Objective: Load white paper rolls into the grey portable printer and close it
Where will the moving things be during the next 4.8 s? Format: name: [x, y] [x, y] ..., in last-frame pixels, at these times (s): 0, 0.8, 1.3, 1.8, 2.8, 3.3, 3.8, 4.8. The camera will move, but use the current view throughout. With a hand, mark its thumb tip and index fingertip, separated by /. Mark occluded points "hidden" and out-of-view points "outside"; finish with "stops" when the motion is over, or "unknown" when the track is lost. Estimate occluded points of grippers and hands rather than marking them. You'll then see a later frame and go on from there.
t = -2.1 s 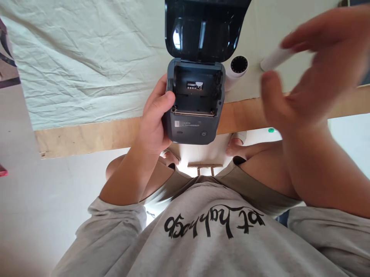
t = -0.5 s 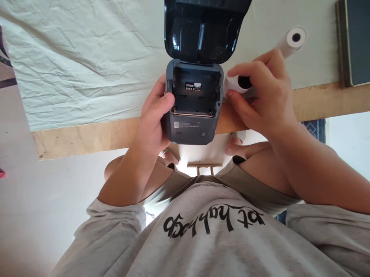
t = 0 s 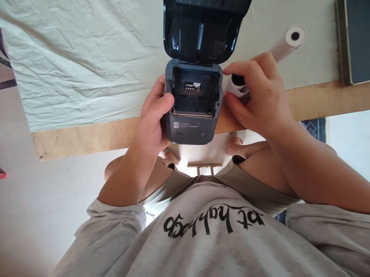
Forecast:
grey portable printer: [194, 102] [195, 104] [192, 103] [198, 101] [197, 103] [197, 102] [197, 103] [203, 108]
thin paper roll with wide black core: [235, 85] [208, 84] [193, 104] [199, 109] [196, 128] [197, 127] [195, 126] [207, 108]
left hand: [170, 85]/[185, 75] [173, 88]/[186, 77] [186, 109]/[186, 78] [191, 126]/[185, 83] [185, 98]/[190, 80] [148, 80]/[185, 93] [168, 82]/[182, 99] [190, 106]/[201, 78]
right hand: [230, 96]/[223, 73] [221, 94]/[199, 75] [195, 132]/[203, 121] unknown

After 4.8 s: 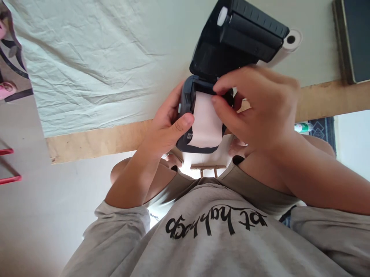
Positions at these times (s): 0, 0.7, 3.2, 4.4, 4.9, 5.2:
grey portable printer: [203, 112] [198, 107] [199, 108] stops
thin paper roll with wide black core: [207, 112] [296, 65] [241, 64] stops
thick paper roll with small core: [286, 46] hidden [212, 97] [202, 113] [203, 133] [197, 138]
left hand: [191, 111]/[201, 83] [175, 90]/[195, 86] [184, 94]/[193, 85] [200, 127]/[189, 76] [195, 136]/[186, 81] [189, 120]/[190, 93]
right hand: [218, 98]/[216, 98] [297, 64]/[260, 61] [212, 107]/[207, 93] [244, 88]/outside [220, 111]/[214, 85] [205, 126]/[215, 78]

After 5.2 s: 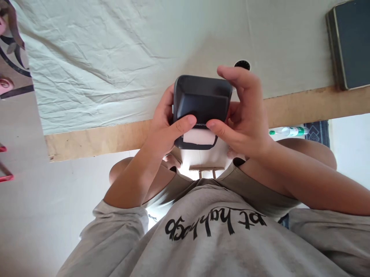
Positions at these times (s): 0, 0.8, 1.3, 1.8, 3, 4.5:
thick paper roll with small core: [199, 137] [198, 133] [197, 132] [198, 134] [195, 133] [317, 49]
left hand: [191, 120]/[192, 94] [188, 112]/[191, 90] [190, 110]/[192, 91] [188, 109]/[191, 86] [165, 91]/[183, 97] [173, 90]/[196, 79]
right hand: [206, 127]/[217, 80] [206, 120]/[209, 77] [204, 120]/[208, 74] [210, 125]/[211, 74] [201, 134]/[213, 71] [319, 49]/[287, 49]

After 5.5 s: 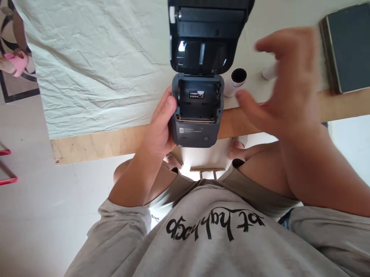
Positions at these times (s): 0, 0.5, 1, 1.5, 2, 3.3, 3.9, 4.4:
grey portable printer: [197, 109] [197, 111] [200, 110] [201, 112] [201, 113] [203, 114] [202, 113] [200, 110]
thin paper roll with wide black core: [235, 82] [248, 78] [233, 94] [205, 105] [203, 117] [203, 139] [202, 136] [202, 131]
left hand: [170, 91]/[190, 83] [170, 94]/[192, 90] [180, 95]/[196, 88] [191, 111]/[195, 86] [200, 128]/[191, 84] [196, 125]/[196, 95] [196, 123]/[195, 91] [193, 118]/[189, 85]
right hand: [243, 95]/[249, 52] [243, 90]/[248, 52] [232, 112]/[239, 54] [216, 105]/[211, 112] [210, 136]/[217, 132] [209, 129]/[209, 86] [208, 129]/[209, 85] [262, 109]/[248, 86]

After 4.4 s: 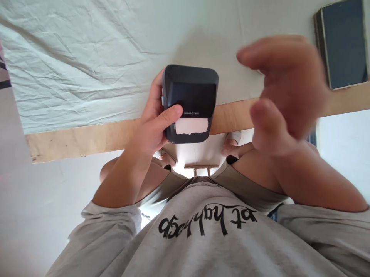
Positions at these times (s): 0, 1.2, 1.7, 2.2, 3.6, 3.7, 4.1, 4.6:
thin paper roll with wide black core: [191, 125] [194, 125] [194, 125] [194, 125] [196, 124] [195, 124] [192, 125] [195, 109]
left hand: [181, 112]/[178, 75] [178, 123]/[177, 71] [177, 123]/[177, 70] [183, 86]/[181, 59] [166, 87]/[180, 70] [164, 88]/[182, 70] [166, 92]/[178, 69] [167, 95]/[187, 81]
right hand: [252, 99]/[237, 73] outside outside unknown

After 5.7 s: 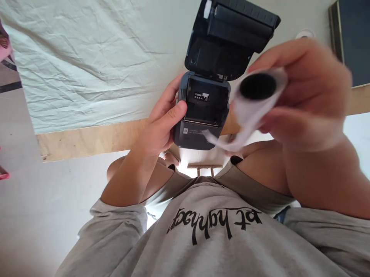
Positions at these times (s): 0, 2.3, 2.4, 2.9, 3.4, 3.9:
thin paper roll with wide black core: [257, 94] hidden hidden [245, 73] stops
thick paper roll with small core: hidden [219, 96] [217, 94] [203, 114] [205, 115] [198, 139]
left hand: [187, 97]/[200, 81] [187, 96]/[198, 80] [187, 95]/[197, 80] [190, 105]/[200, 84] [199, 132]/[190, 70] [191, 123]/[194, 87]
right hand: [262, 113]/[255, 71] [220, 109]/[215, 86] [218, 108]/[214, 90] [204, 125]/[212, 130] [257, 87]/[286, 17] [214, 123]/[218, 84]

